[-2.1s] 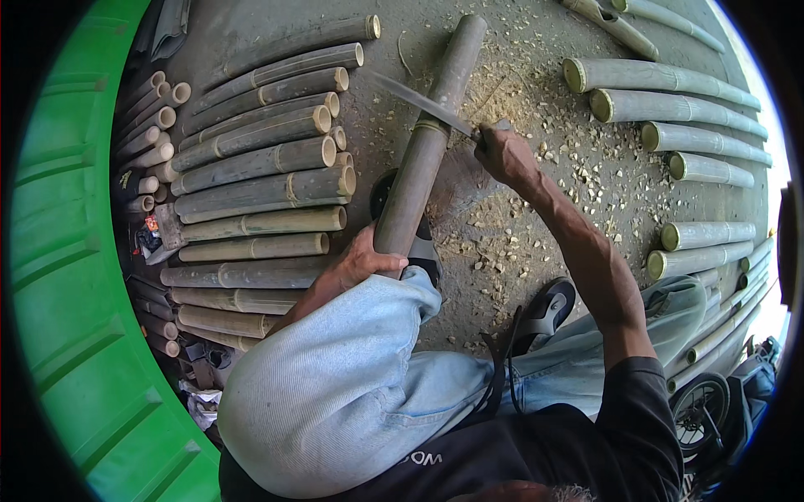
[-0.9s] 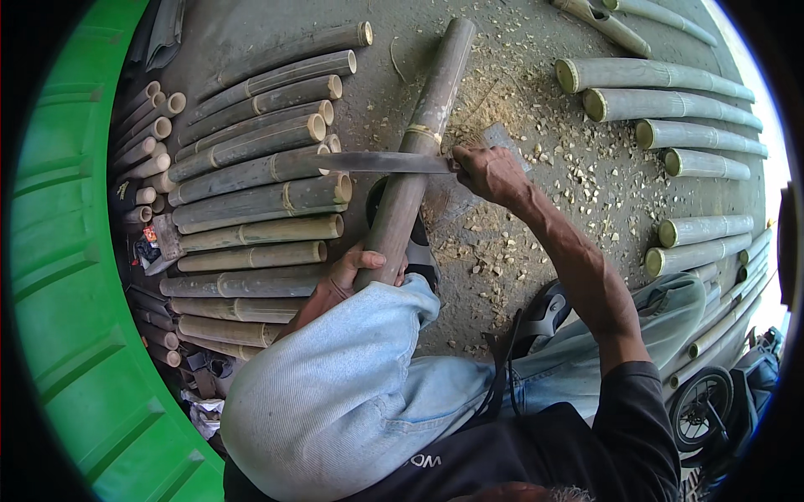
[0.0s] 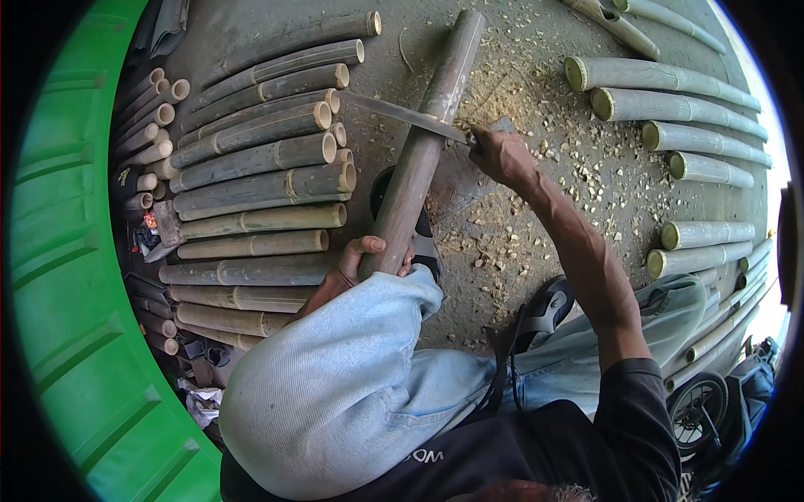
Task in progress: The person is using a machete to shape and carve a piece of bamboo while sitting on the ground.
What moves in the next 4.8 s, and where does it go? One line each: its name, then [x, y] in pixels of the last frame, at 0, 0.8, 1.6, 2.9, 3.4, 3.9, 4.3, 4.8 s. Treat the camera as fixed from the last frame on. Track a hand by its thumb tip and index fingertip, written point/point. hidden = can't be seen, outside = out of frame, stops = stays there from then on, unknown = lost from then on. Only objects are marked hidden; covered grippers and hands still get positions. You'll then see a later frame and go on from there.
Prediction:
brown bamboo tube: [427, 134] [404, 146] [263, 62] [304, 119] [304, 119] [297, 126] [294, 127] [287, 148]
machete: [418, 120] [505, 82] [552, 127] [468, 161] [469, 155] [470, 131] [465, 127] [466, 146]
left hand: [379, 247]/[415, 238] [360, 217]/[397, 207] [267, 28]/[246, 49] [277, 81]/[256, 87] [275, 80]/[263, 85] [266, 95]/[256, 94] [267, 99]/[257, 97] [257, 113]/[247, 119]
right hand: [473, 148]/[477, 140] [528, 128]/[541, 130] [556, 179]/[558, 191] [487, 213]/[501, 212] stops

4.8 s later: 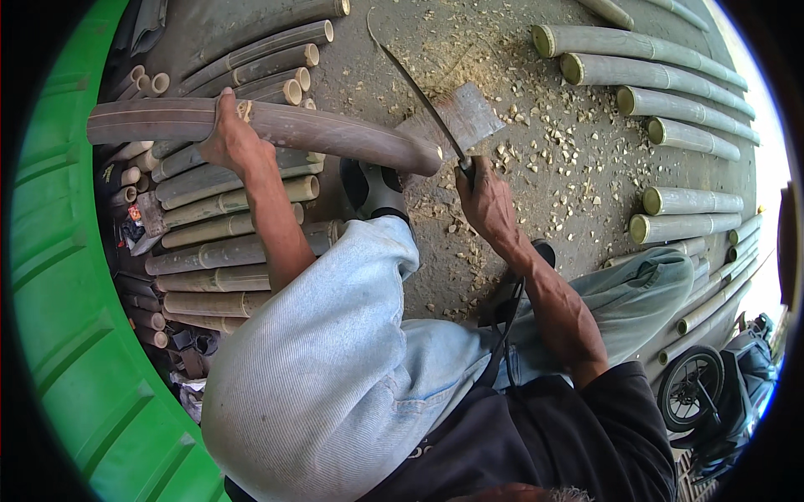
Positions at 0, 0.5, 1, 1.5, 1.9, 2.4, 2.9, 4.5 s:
machete: [431, 110] [422, 94] [433, 139] [430, 108] [427, 106] [425, 78] [432, 83] [431, 123]
right hand: [460, 175]/[474, 170] [455, 178]/[469, 173] [455, 182]/[469, 180] [457, 169]/[470, 165] [451, 168]/[464, 164] [452, 159]/[467, 158] [450, 162]/[465, 160] [456, 177]/[467, 176]

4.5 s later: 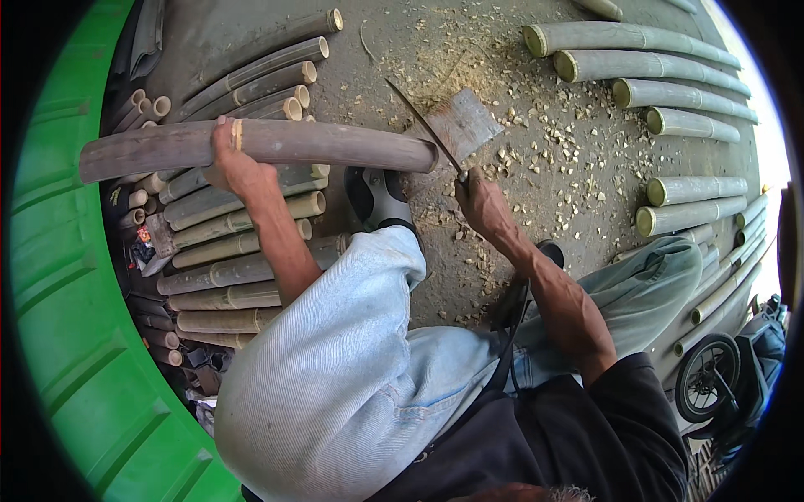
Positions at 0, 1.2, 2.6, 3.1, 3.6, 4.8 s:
machete: [431, 132] [427, 99] [423, 95] [432, 106] [431, 133] [423, 107]
right hand: [458, 184]/[470, 183] [455, 172]/[467, 163] [454, 170]/[467, 163] [453, 169]/[466, 164] [455, 179]/[468, 177] [454, 181]/[466, 177]

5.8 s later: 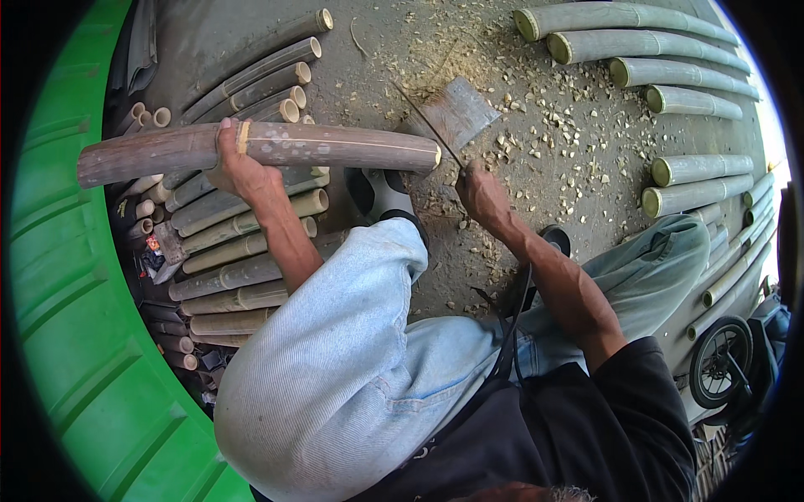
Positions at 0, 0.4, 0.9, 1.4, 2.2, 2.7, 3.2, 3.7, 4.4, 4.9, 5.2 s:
brown bamboo tube: [256, 143] [258, 148] [258, 146] [258, 149] [256, 157] [256, 160] [253, 160] [257, 165] [252, 138] [341, 82] [389, 93]
machete: [432, 129] [422, 102] [429, 92] [420, 114] [424, 115] [421, 109] [432, 119] [426, 101] [442, 132] [474, 113] [475, 108]
left hand: [222, 124]/[227, 120] [218, 126]/[218, 127] [223, 125]/[222, 127] [222, 130]/[219, 131] [211, 139]/[213, 139] [209, 145]/[214, 140] [206, 157]/[214, 143] [214, 168]/[223, 145] [223, 130]/[228, 108] [380, 94]/[368, 89] [404, 92]/[417, 100]
right hand: [458, 175]/[469, 173] [458, 167]/[469, 161] [452, 162]/[466, 154] [452, 171]/[464, 165] [457, 172]/[469, 170] [454, 170]/[466, 166] [460, 170]/[471, 170] [458, 163]/[469, 161] [460, 182]/[470, 187] [481, 162]/[489, 170] [483, 161]/[494, 170]

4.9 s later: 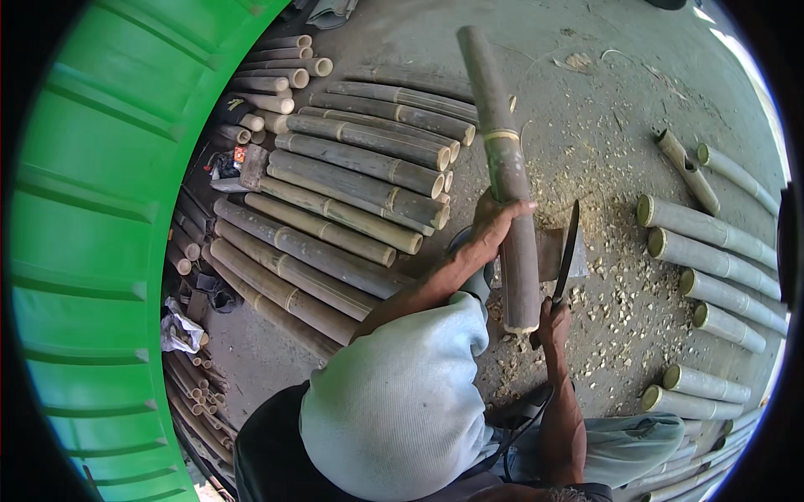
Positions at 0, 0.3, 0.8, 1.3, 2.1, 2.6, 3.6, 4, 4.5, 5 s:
brown bamboo tube: [507, 173] [532, 207] [508, 157] [437, 108] [429, 106] [409, 135] [429, 157] [435, 149] stops
machete: [568, 257] [570, 254] [571, 254] [573, 253] [574, 253] [573, 256] [564, 217] [558, 221] [572, 226] [540, 242]
left hand: [530, 205]/[519, 192] [546, 216]/[545, 225] [493, 156]/[510, 154] [480, 122]/[464, 117] [469, 122]/[441, 113] [434, 127]/[405, 127] [435, 128]/[411, 121] [439, 121]/[420, 114] [436, 123]/[420, 118] [435, 123]/[431, 116]
right hand: [549, 298]/[550, 308] [550, 298]/[552, 309] [551, 298]/[554, 308] [552, 297]/[554, 309] [552, 296]/[551, 309] [551, 301]/[557, 304] [552, 290]/[563, 286] [546, 288]/[555, 292] [552, 290]/[559, 294] [535, 292]/[543, 298]

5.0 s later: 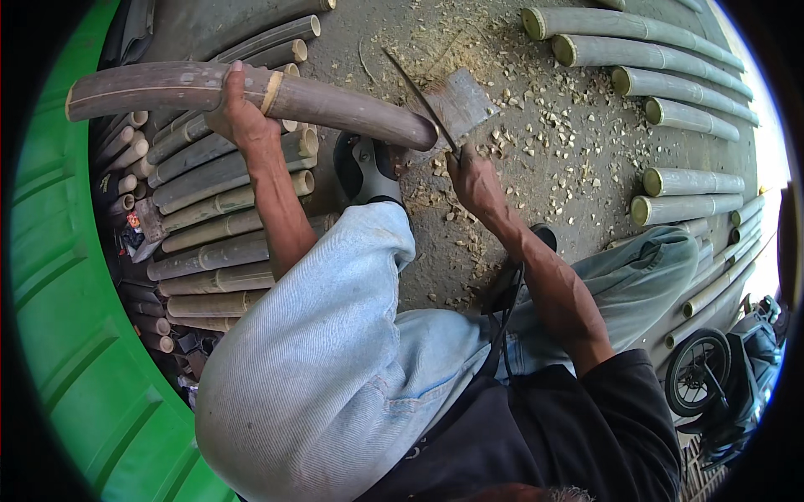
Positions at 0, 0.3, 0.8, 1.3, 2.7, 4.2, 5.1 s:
brown bamboo tube: [259, 92] [257, 97] [247, 88] [251, 109] [251, 104] [246, 125] [248, 125]
machete: [426, 105] [442, 118] [447, 112] [422, 108] [430, 71] [411, 113] [429, 119]
left hand: [234, 69]/[234, 64] [241, 70]/[238, 76] [243, 62]/[224, 79] [230, 80]/[220, 92] [234, 78]/[221, 84] [222, 99]/[214, 106] [213, 110]/[225, 99]
right hand: [450, 158]/[463, 159] [461, 167]/[473, 170] [467, 159]/[477, 159] [447, 161]/[460, 157] [449, 152]/[461, 151] [442, 164]/[455, 159] [446, 163]/[458, 159]

